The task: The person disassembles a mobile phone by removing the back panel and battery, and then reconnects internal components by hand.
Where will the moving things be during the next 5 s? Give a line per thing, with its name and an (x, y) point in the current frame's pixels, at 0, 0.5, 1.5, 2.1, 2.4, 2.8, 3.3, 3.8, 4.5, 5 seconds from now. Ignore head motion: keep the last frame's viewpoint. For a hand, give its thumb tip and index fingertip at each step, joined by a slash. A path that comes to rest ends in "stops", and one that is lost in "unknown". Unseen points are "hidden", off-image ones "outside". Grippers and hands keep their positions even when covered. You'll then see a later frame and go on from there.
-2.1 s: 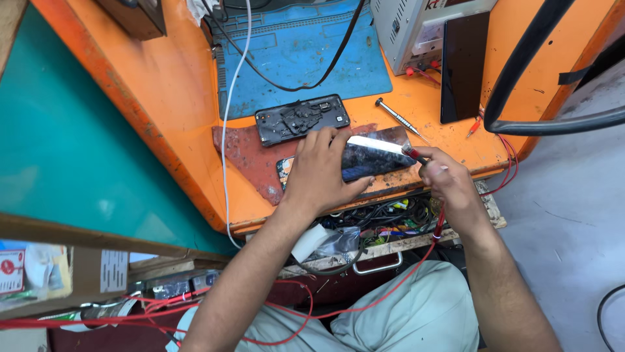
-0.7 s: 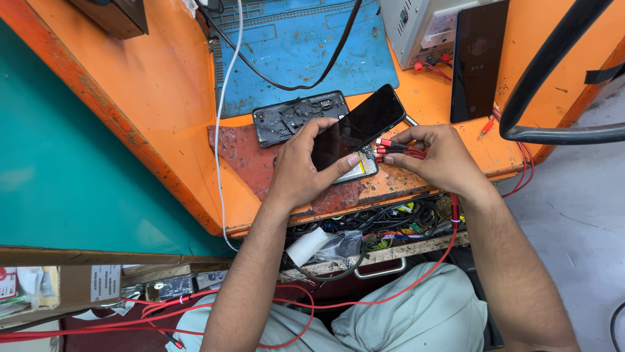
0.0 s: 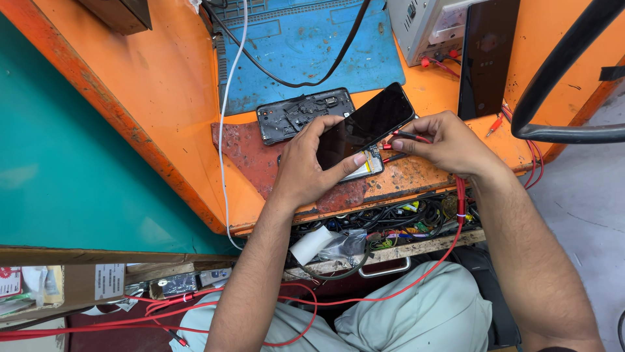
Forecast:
phone display assembly: (363, 127) (377, 141) (366, 155) (359, 157) (356, 157) (355, 158) (352, 161) (354, 166) (353, 157) (353, 156)
open phone body with battery: (357, 167) (357, 167) (282, 168) (314, 167) (308, 166) (305, 164) (301, 166) (305, 171) (296, 158) (296, 158)
red multi-head charging cable: (461, 203) (462, 200) (440, 240) stops
left hand: (363, 162)/(341, 123) (374, 176)/(351, 128) (372, 182)/(350, 111) (308, 196)/(281, 142) (305, 193)/(284, 145) (297, 189)/(271, 134) (291, 174)/(276, 143) (297, 182)/(276, 145) outside outside
right hand: (396, 147)/(391, 142) (399, 151)/(394, 145) (372, 181)/(355, 108) (376, 178)/(361, 111) (375, 180)/(353, 116) (369, 177)/(363, 130) (363, 177)/(363, 135) (369, 181)/(367, 141) (370, 176)/(369, 126) (370, 176)/(366, 126)

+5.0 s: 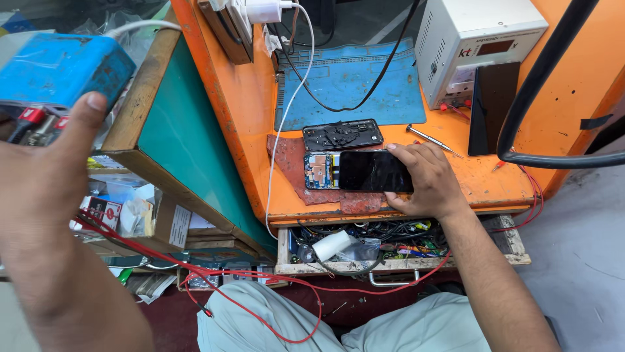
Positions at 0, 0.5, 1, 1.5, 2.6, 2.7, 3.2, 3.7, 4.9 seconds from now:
phone display assembly: (379, 171) (378, 172) (373, 171) (368, 172) (374, 180) stops
blue USB charging station: (63, 76) (51, 82) (42, 85) stops
left hand: (99, 102)/(58, 95) (95, 127)/(19, 114) (364, 200)/(349, 170) (358, 195)/(321, 141) (358, 199)/(337, 151) (358, 199)/(337, 151) (355, 202)/(337, 155) (357, 201)/(338, 155) (351, 202)/(327, 150)
right hand: (391, 190)/(391, 147) (391, 191)/(388, 150) (380, 189)/(377, 149) (380, 190)/(378, 150) (387, 199)/(387, 161) (387, 199)/(388, 162) (387, 203)/(387, 167) (389, 202)/(388, 165) (389, 201)/(392, 163)

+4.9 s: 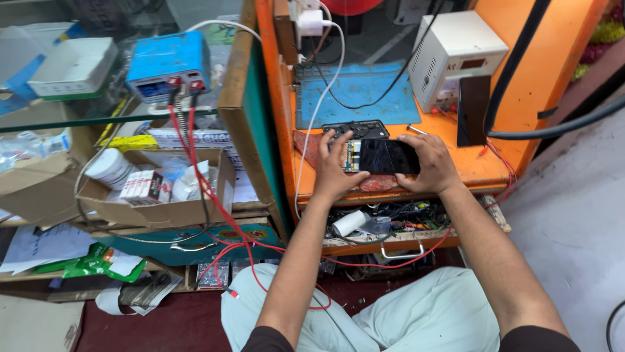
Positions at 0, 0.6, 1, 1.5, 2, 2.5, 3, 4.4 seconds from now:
phone display assembly: (391, 156) (390, 155) (386, 155) (388, 155) (387, 154) (386, 155) (398, 136) (407, 130)
open phone body with battery: (354, 156) (355, 160) (353, 162) (357, 166) (363, 167) stops
left hand: (368, 176)/(350, 133) (348, 157)/(342, 140) (343, 157)/(339, 144) (341, 159)/(339, 148) (349, 170)/(345, 169) (344, 168)/(340, 164) (345, 169)/(345, 152) (362, 184)/(349, 163)
right hand: (400, 172)/(402, 137) (399, 170)/(402, 136) (395, 168)/(396, 136) (397, 171)/(392, 141) (397, 170)/(393, 140) (396, 172)/(394, 140) (401, 155)/(410, 126) (407, 147)/(419, 123)

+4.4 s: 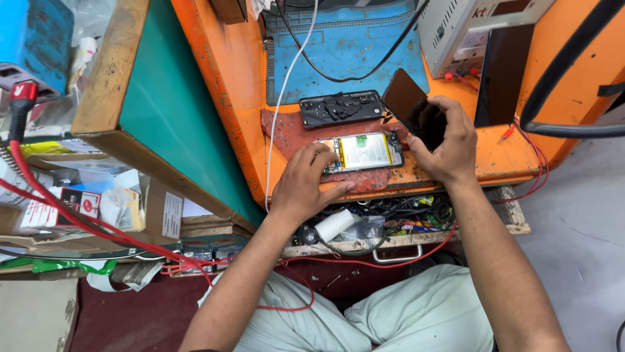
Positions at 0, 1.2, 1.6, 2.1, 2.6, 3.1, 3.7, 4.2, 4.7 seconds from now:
phone display assembly: (415, 110) (462, 107) (429, 173) (409, 215) (409, 231) (410, 233) (397, 194) (396, 195) (401, 198)
left hand: (351, 185)/(335, 157) (349, 189)/(332, 153) (349, 184)/(332, 154) (346, 184)/(331, 156) (345, 183)/(331, 157) (345, 183)/(331, 156) (344, 183)/(330, 156) (344, 181)/(330, 155) (344, 179)/(324, 140)
right hand: (413, 134)/(432, 101) (498, 113)/(438, 98) (469, 189)/(404, 164) (449, 235)/(382, 201) (451, 252)/(391, 210) (446, 254)/(388, 209) (441, 192)/(382, 184) (444, 190)/(380, 183) (450, 195)/(385, 187)

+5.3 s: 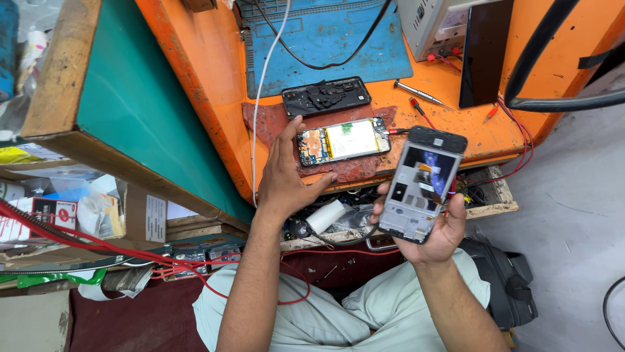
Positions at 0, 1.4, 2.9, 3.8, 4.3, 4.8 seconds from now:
phone display assembly: (422, 185) (405, 188) (394, 191) stops
left hand: (336, 177)/(298, 118) (326, 173)/(305, 118) (326, 168)/(300, 120) stops
right hand: (466, 197)/(405, 168) (441, 198)/(389, 177) (419, 200)/(377, 181) stops

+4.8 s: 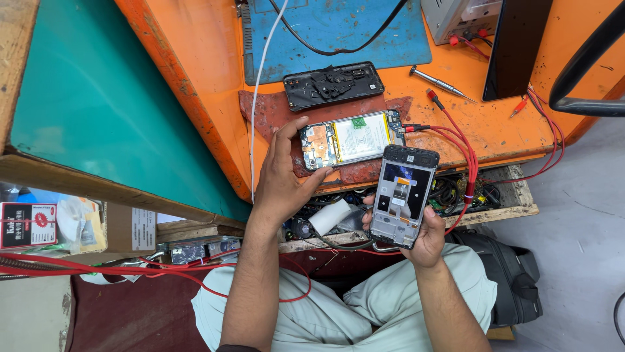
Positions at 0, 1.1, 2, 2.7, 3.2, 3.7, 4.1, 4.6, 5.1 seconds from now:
left hand: (332, 169)/(304, 121) (331, 170)/(305, 122) (332, 170)/(305, 123) (321, 171)/(308, 126) (409, 235)/(401, 225) (396, 233)/(391, 237) (394, 231)/(396, 230) (386, 231)/(380, 234) (386, 233)/(379, 237)
right hand: (430, 205)/(384, 186) (427, 205)/(381, 188) (427, 204)/(381, 188) (436, 213)/(383, 186) (414, 223)/(384, 190) (407, 231)/(385, 188) (407, 224)/(380, 192) (391, 224)/(380, 190) (389, 228)/(380, 191)

